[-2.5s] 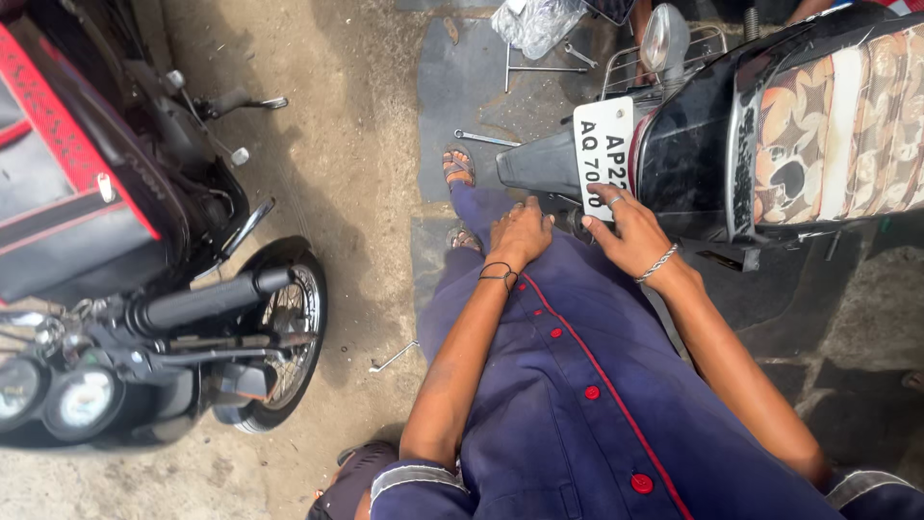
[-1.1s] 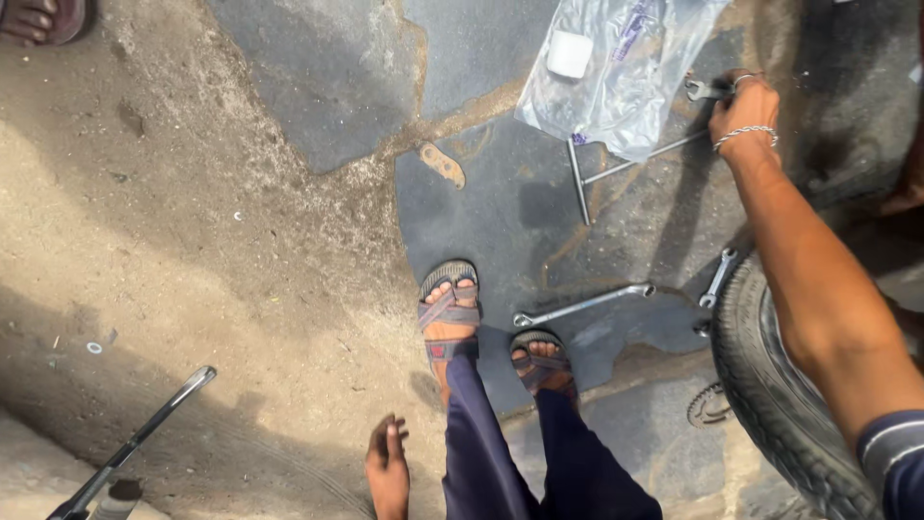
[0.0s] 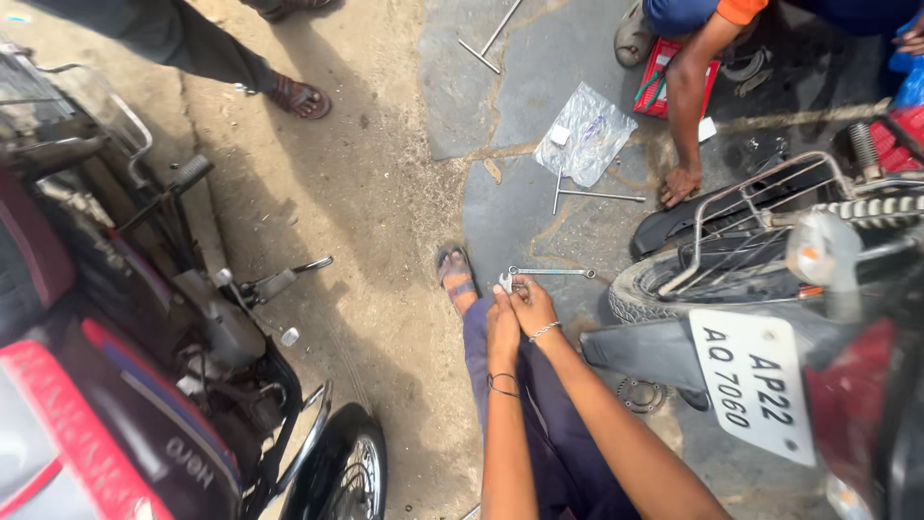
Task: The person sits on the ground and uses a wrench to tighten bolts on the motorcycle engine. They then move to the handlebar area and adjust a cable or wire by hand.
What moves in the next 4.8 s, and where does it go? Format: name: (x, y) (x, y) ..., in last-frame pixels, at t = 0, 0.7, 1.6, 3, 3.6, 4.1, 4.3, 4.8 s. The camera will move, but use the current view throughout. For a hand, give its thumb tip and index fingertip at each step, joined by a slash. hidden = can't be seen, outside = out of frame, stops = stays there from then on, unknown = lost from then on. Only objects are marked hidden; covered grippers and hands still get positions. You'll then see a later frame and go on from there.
silver open-end wrench: (508, 283) outside outside outside outside outside outside outside
left hand: (499, 288)/(523, 296) outside outside outside outside outside outside outside
right hand: (510, 287)/(509, 274) outside outside outside outside outside outside outside

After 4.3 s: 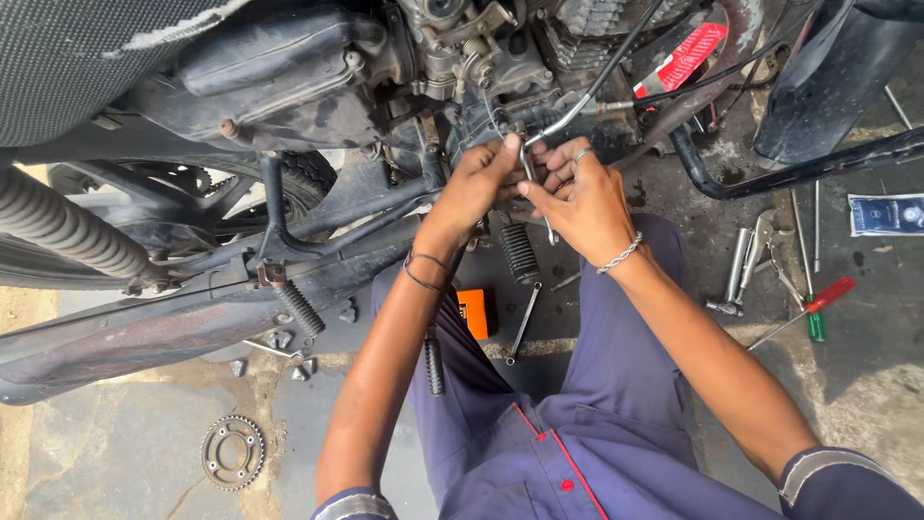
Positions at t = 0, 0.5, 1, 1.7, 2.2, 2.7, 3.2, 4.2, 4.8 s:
silver open-end wrench: (536, 191) (532, 197) (545, 197) (531, 182) (528, 166) (542, 163) (537, 151) stops
black control cable with curved metal end: (575, 111) (548, 136) (557, 137) (557, 131) (546, 141) (556, 141) stops
left hand: (518, 143)/(536, 157) (527, 154)/(534, 145) (540, 143)/(549, 148) (539, 135)/(554, 147) (536, 171)/(519, 139) (548, 153)/(526, 119) (541, 154)/(537, 170) (550, 154)/(524, 126) (543, 147)/(520, 113)
right hand: (524, 185)/(551, 167) (551, 144)/(547, 122) (578, 143)/(559, 119) (567, 138)/(551, 114) (554, 153)/(556, 136) (559, 149)/(558, 134) (575, 141)/(553, 126) (561, 147)/(569, 133) (560, 144)/(550, 130)

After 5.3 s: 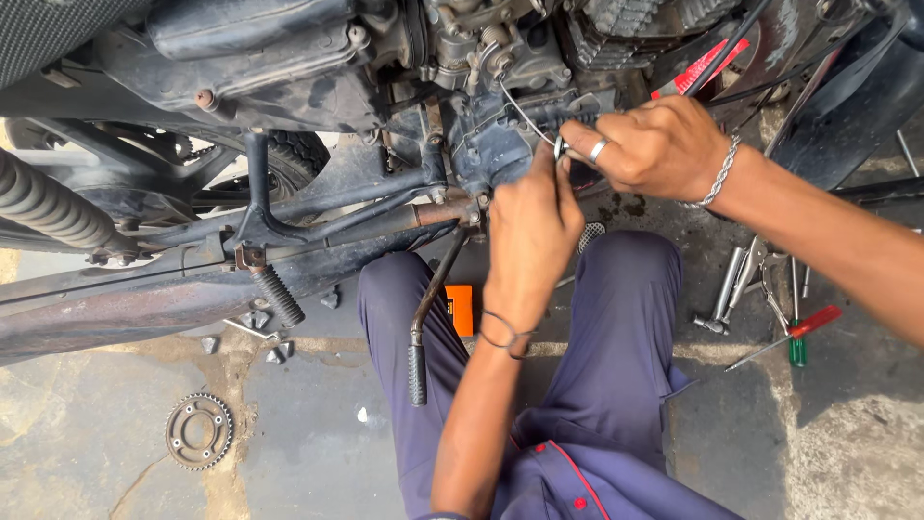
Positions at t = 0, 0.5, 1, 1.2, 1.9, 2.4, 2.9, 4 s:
left hand: (560, 168)/(552, 146) (547, 153)/(540, 177) (556, 165)/(534, 125) (560, 160)/(537, 125) (559, 153)/(533, 120) (558, 154)/(535, 114) (559, 158)/(541, 118) (567, 159)/(549, 113)
right hand: (591, 146)/(571, 127) (592, 146)/(562, 127) (572, 155)/(570, 134) (575, 156)/(566, 133) (578, 155)/(572, 138) (575, 152)/(572, 141) (576, 153)/(573, 143) (593, 148)/(580, 124)

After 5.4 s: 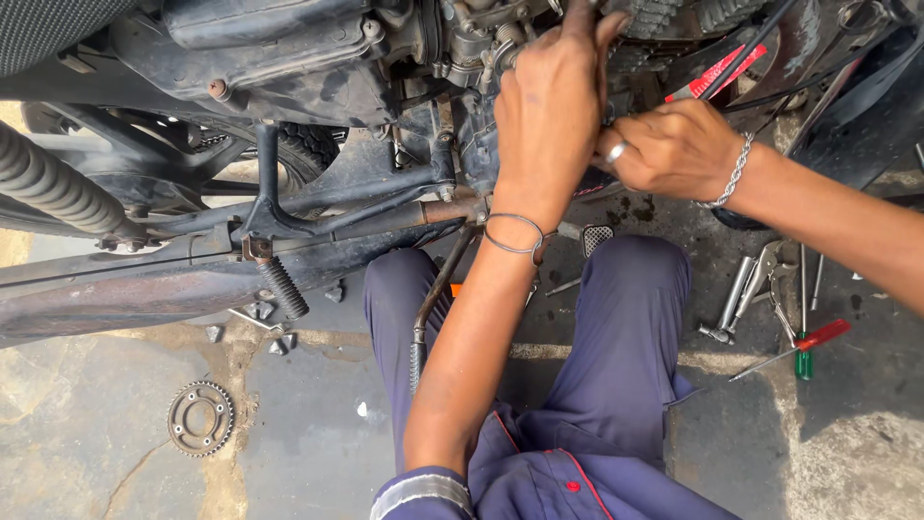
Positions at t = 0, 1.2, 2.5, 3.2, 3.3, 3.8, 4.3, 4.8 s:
silver open-end wrench: hidden (578, 125) (572, 49) (580, 69) (581, 68) (580, 113) (562, 188) (558, 151)
black control cable with curved metal end: (606, 150) (595, 128) (597, 142) (591, 142) (590, 141) (601, 118) (587, 137) (590, 149)
left hand: (611, 22)/(587, 17) (583, 134)/(586, 94) (594, 52)/(570, 56) (524, 118)/(520, 91) (542, 148)/(525, 114) (569, 114)/(579, 72) (566, 207)/(546, 172) (545, 149)/(557, 128)
right hand: (605, 147)/(627, 144) (600, 142)/(584, 106) (624, 139)/(626, 137) (602, 140)/(584, 103) (595, 147)/(576, 100) (604, 129)/(584, 87) (606, 131)/(580, 108) (608, 148)/(596, 128)

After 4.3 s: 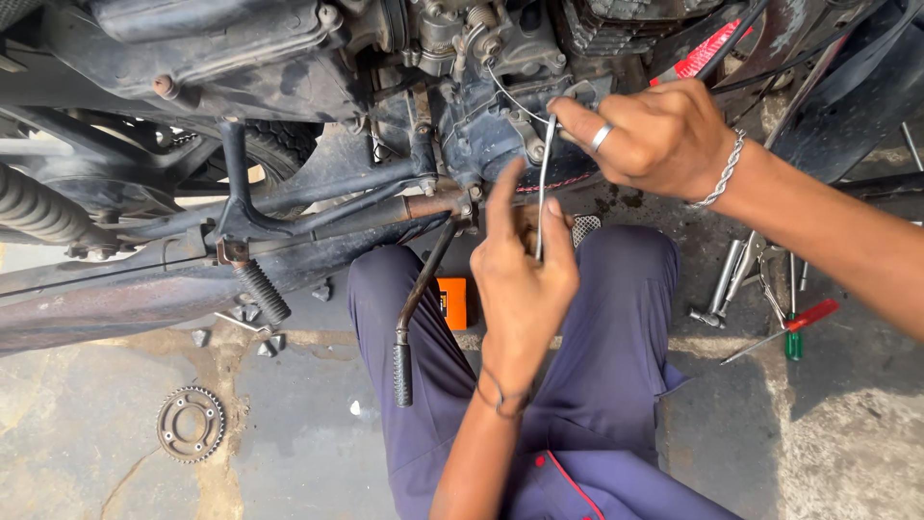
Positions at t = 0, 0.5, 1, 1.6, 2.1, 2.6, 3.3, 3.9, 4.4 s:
silver open-end wrench: (544, 185) (539, 146) (479, 184) (539, 193) (556, 182) (566, 199) (529, 182) (480, 153) (424, 129)
black control cable with curved metal end: (570, 130) (574, 142) (562, 138) (572, 131) (580, 130) (579, 142) (569, 142) (553, 120) (533, 67)
left hand: (549, 205)/(527, 168) (525, 145)/(537, 122) (413, 157)/(446, 124) (542, 140)/(558, 119) (548, 140)/(567, 102) (543, 130)/(562, 116) (535, 125)/(546, 146) (485, 105)/(508, 103) (445, 72)/(467, 91)
right hand: (590, 123)/(562, 99) (592, 140)/(580, 120) (561, 144)/(563, 118) (569, 142)/(581, 126) (574, 149)/(581, 127) (589, 144)/(582, 118) (577, 146)/(575, 125) (564, 139)/(567, 112) (535, 89)/(536, 69)

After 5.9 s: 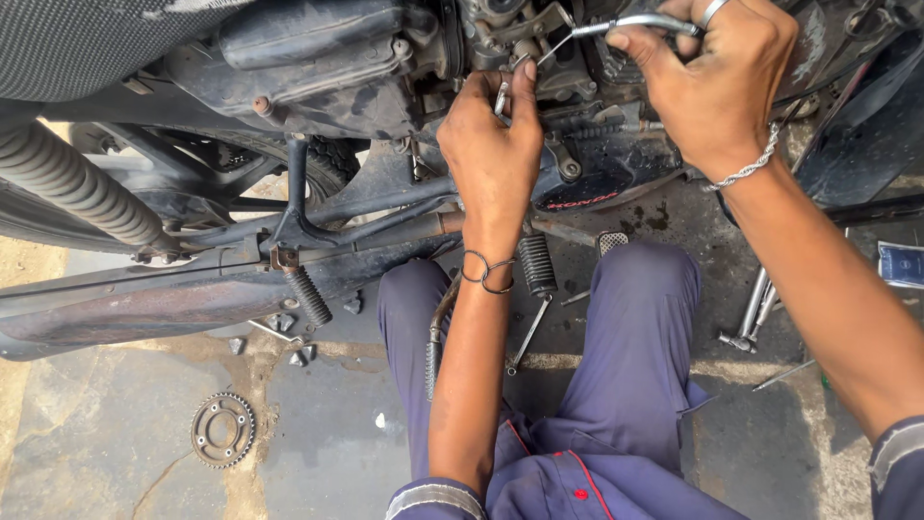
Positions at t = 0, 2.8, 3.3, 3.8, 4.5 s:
black control cable with curved metal end: (653, 20) (585, 19) (598, 2) (588, 8) outside
left hand: (528, 66)/(510, 85) (529, 78)/(508, 92) (543, 47)/(522, 50) (522, 62)/(523, 49) (534, 66)/(527, 39)

